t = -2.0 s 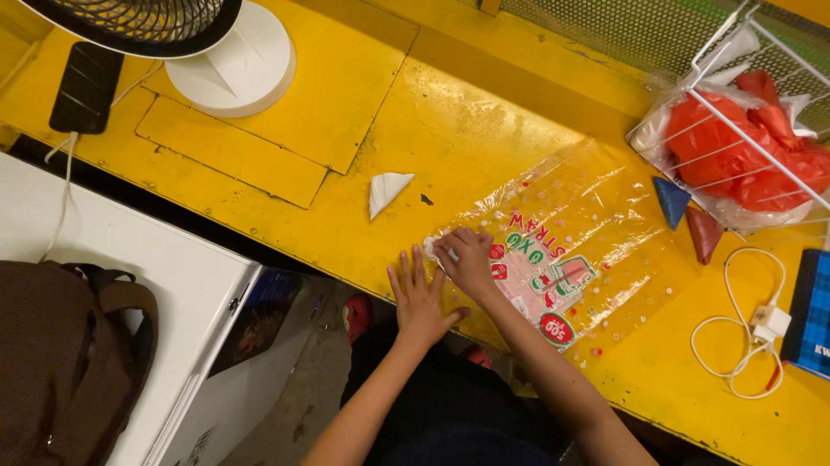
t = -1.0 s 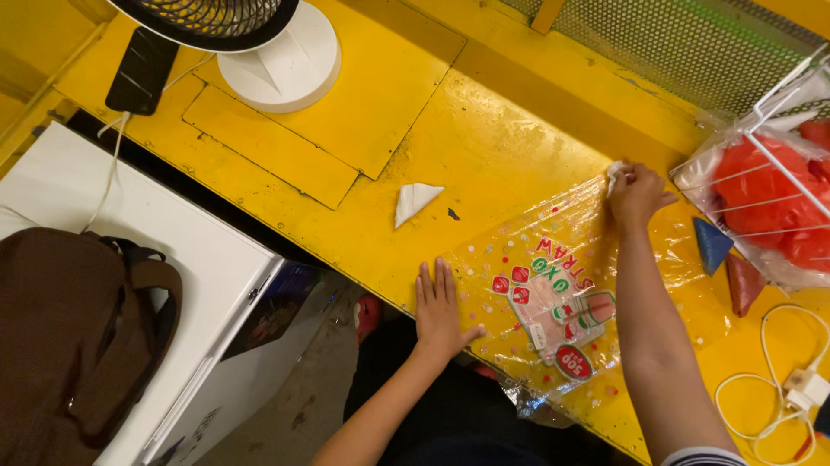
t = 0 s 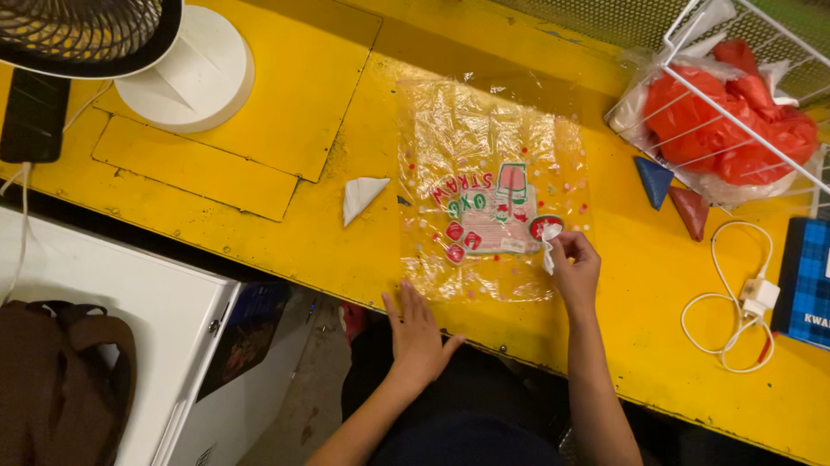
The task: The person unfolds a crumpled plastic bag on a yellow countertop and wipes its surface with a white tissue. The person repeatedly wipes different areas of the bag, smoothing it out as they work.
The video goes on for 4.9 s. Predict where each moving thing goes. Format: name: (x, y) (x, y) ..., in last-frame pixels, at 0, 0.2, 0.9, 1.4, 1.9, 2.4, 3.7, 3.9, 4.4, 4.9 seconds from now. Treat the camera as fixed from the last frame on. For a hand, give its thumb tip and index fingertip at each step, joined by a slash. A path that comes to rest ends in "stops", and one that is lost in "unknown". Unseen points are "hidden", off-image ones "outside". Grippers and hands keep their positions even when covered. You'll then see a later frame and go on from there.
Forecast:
clear printed plastic bag: (493, 192) (523, 204) (530, 204) (533, 201) (534, 202) (529, 203) (522, 214) stops
crumpled white tissue: (550, 246) (521, 269) (518, 306) (493, 313) (589, 274) (658, 243) (636, 242) (649, 235) (471, 290) (559, 239)
left hand: (463, 337)/(424, 294) (485, 343)/(473, 302) (501, 320)/(482, 260) (499, 336)/(480, 259) (497, 342)/(478, 261) (499, 346)/(477, 267) (488, 339)/(462, 261) (489, 338)/(462, 260) (480, 318)/(452, 246) (485, 325)/(451, 247)
right hand: (552, 242)/(554, 241) (525, 262)/(528, 262) (527, 305)/(533, 304) (493, 311)/(497, 299) (592, 278)/(590, 272) (662, 243)/(666, 238) (640, 244)/(641, 242) (653, 236)/(655, 232) (471, 293)/(469, 284) (562, 236)/(564, 232)

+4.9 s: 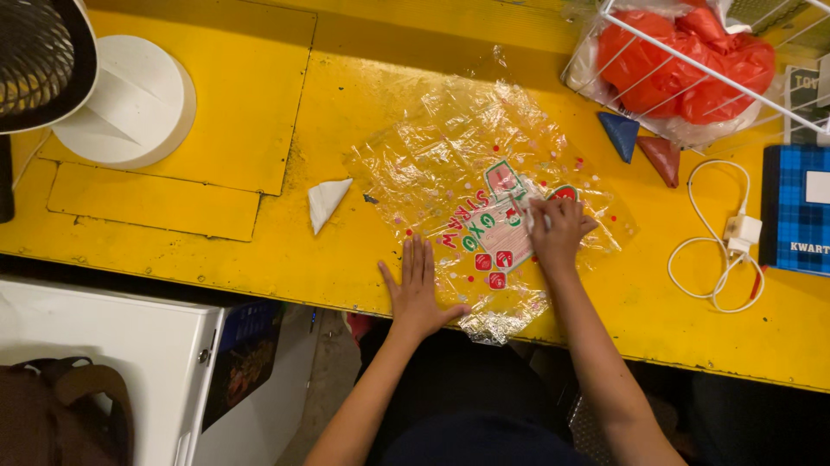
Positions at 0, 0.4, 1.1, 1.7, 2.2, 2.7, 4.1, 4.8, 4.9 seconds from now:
clear printed plastic bag: (490, 201) (494, 201) (491, 203) (490, 211) (497, 214) (498, 217) (510, 223) stops
crumpled white tissue: (529, 214) (593, 168) (445, 271) (562, 171) (492, 203) (452, 235) (439, 265) (545, 152) (552, 143)
left hand: (469, 313)/(422, 242) (469, 312)/(423, 241) (462, 301)/(411, 239) (465, 307)/(410, 242) (456, 290)/(408, 230) (453, 301)/(403, 227) (456, 300)/(405, 234) stops
right hand: (532, 210)/(533, 207) (599, 167)/(600, 164) (448, 269)/(445, 261) (567, 168)/(569, 166) (496, 202)/(495, 197) (455, 231)/(455, 227) (439, 263)/(437, 257) (547, 148)/(551, 146) (556, 142)/(558, 140)

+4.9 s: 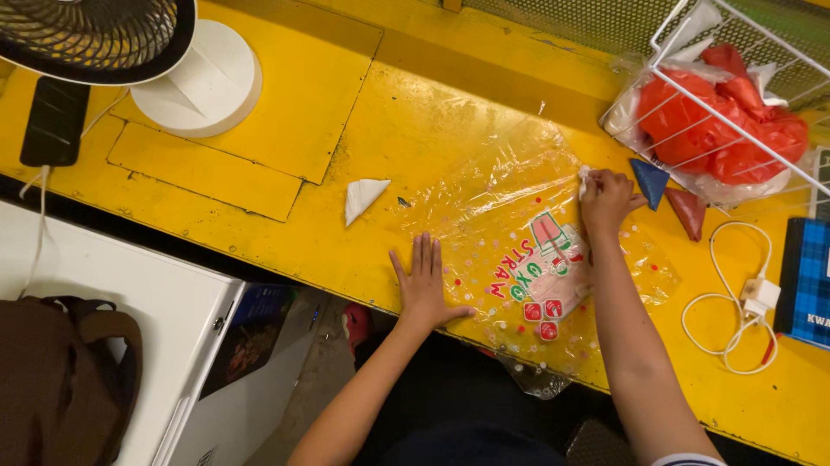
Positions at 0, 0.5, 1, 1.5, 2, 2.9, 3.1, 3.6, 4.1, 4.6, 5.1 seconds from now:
crumpled white tissue: (585, 180) (460, 243) (523, 179) (569, 165) (593, 214) (599, 274) (579, 271) (548, 277) (583, 259) stops
left hand: (472, 315)/(431, 240) (473, 316)/(430, 241) (472, 316)/(423, 242) (474, 319)/(426, 243) (471, 297)/(422, 244) (504, 310)/(507, 286) (491, 300)/(490, 272) (495, 304)/(490, 262) (474, 276)/(471, 248) (427, 247)/(421, 244) (440, 248)/(442, 249)
right hand: (588, 179)/(591, 178) (465, 242)/(463, 236) (524, 179)/(526, 177) (572, 162)/(575, 162) (600, 201)/(587, 198) (603, 266)/(600, 250) (584, 265)/(597, 251) (550, 268)/(552, 259) (580, 252)/(586, 247) (585, 248)/(590, 245) (589, 248)/(594, 245)

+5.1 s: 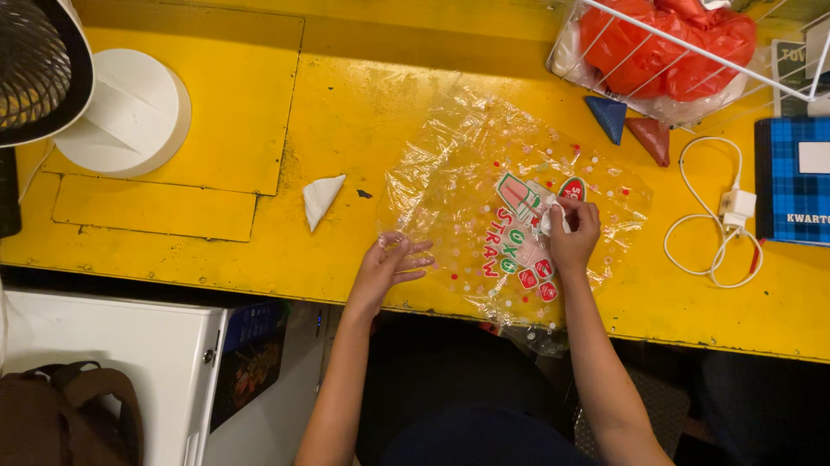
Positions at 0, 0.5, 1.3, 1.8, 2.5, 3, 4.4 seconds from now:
clear printed plastic bag: (515, 214) (449, 212) (460, 248) (463, 201) (467, 186) (469, 186) (481, 203)
crumpled white tissue: (552, 216) (576, 214) (645, 240) (442, 286) (443, 277) (569, 202) (422, 285)
left hand: (403, 243)/(407, 243) (352, 200)/(361, 178) (521, 347)/(540, 314) (430, 250)/(409, 221) (439, 326)/(407, 248) (439, 326)/(408, 246) (444, 296)/(392, 246)
right hand: (555, 208)/(559, 203) (584, 206)/(587, 204) (655, 234)/(664, 232) (441, 282)/(440, 265) (447, 281)/(447, 273) (566, 204)/(571, 196) (425, 280)/(420, 271)

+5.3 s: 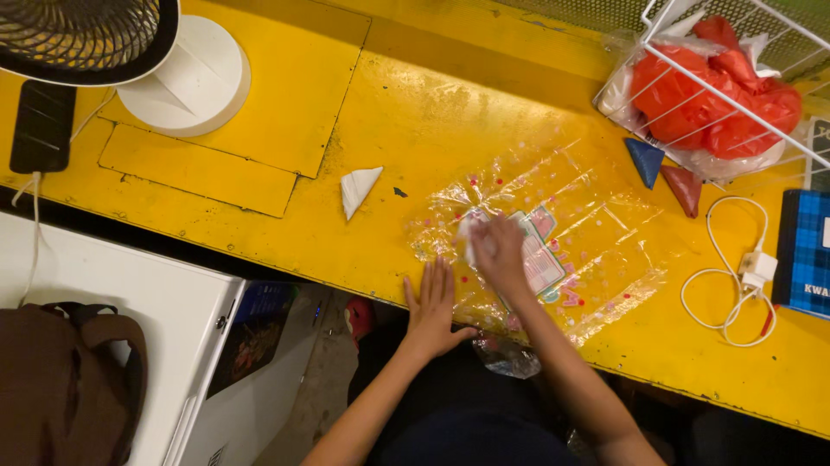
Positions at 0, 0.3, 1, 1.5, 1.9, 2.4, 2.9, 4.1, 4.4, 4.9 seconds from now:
clear printed plastic bag: (534, 246) (533, 245) (543, 246) (536, 247) (532, 249) (531, 251) (530, 244) (531, 244) (528, 249) (521, 233)
crumpled white tissue: (471, 236) (443, 274) (581, 174) (431, 250) (534, 174) (568, 157) (423, 219) (445, 234) (548, 170) (464, 232)
left hand: (475, 335)/(445, 266) (455, 307)/(419, 246) (462, 305)/(422, 252) (444, 287)/(407, 220) (446, 287)/(403, 218) (444, 286)/(400, 221) (437, 269)/(391, 225) (439, 269)/(392, 222) (439, 269)/(392, 222) (444, 277)/(402, 222)
right hand: (474, 239)/(478, 232) (447, 272)/(446, 265) (584, 176)/(587, 172) (437, 245)/(434, 240) (538, 174)/(538, 170) (574, 154)/(578, 152) (430, 220)/(422, 214) (450, 232)/(445, 225) (554, 170)/(554, 170) (472, 231)/(471, 225)

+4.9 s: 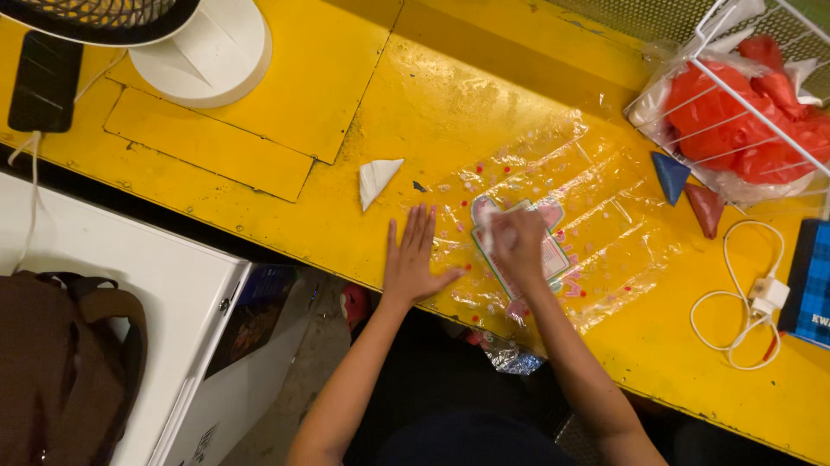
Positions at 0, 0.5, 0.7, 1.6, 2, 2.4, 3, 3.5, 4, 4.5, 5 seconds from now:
clear printed plastic bag: (550, 236) (550, 239) (553, 239) (533, 219) (538, 222) (534, 216) (540, 217) stops
crumpled white tissue: (488, 228) (561, 200) (617, 182) (522, 237) (591, 224) (452, 286) (551, 265) (592, 248) (630, 239) (666, 225) (496, 264)
left hand: (464, 272)/(428, 211) (464, 283)/(427, 211) (465, 282)/(429, 212) (462, 279)/(432, 211) (462, 276)/(439, 212) (447, 299)/(436, 224) (459, 304)/(440, 224) (461, 302)/(443, 224) (462, 303)/(442, 225) (462, 305)/(443, 225) (462, 303)/(435, 222)
right hand: (496, 228)/(496, 222) (564, 203)/(566, 198) (620, 184)/(625, 180) (528, 234)/(526, 228) (595, 224)/(598, 220) (454, 284)/(454, 276) (551, 262)/(552, 256) (595, 250)/(597, 248) (634, 242)/(637, 240) (670, 227)/(675, 224) (500, 258)/(498, 256)

